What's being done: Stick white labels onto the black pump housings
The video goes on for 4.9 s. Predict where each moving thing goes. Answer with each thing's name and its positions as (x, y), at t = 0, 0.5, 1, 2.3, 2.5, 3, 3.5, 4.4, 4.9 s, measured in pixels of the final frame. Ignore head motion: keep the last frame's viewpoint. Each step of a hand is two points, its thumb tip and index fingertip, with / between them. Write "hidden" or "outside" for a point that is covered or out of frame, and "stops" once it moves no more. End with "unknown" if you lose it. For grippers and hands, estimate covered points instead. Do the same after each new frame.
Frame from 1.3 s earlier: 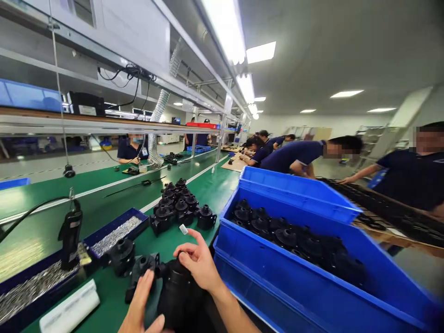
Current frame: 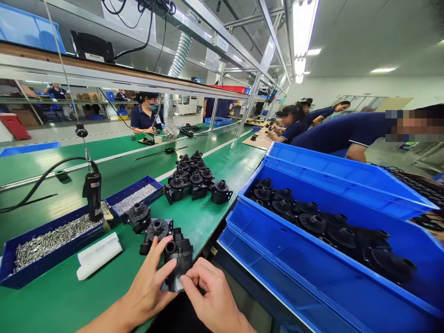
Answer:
black pump housing: (178, 262) (177, 266) (174, 263) (172, 267) (172, 266) (173, 271) (173, 268) stops
small white label: (179, 284) (184, 285) (185, 285) hidden hidden (169, 307) (174, 299) (181, 287) (182, 290)
left hand: (174, 276)/(176, 262) (172, 275)/(177, 272) (169, 275)/(180, 279) (170, 275)/(183, 281) (172, 276)/(182, 280) (174, 280)/(170, 263) (176, 282)/(167, 268) (177, 279)/(171, 263) (177, 280)/(170, 259)
right hand: (185, 276)/(187, 289) (194, 266)/(198, 286) (184, 289)/(188, 290) (188, 288)/(187, 271) (191, 285)/(191, 271) outside/(166, 328) (176, 309)/(167, 285) (184, 279)/(192, 249) (185, 279)/(192, 251)

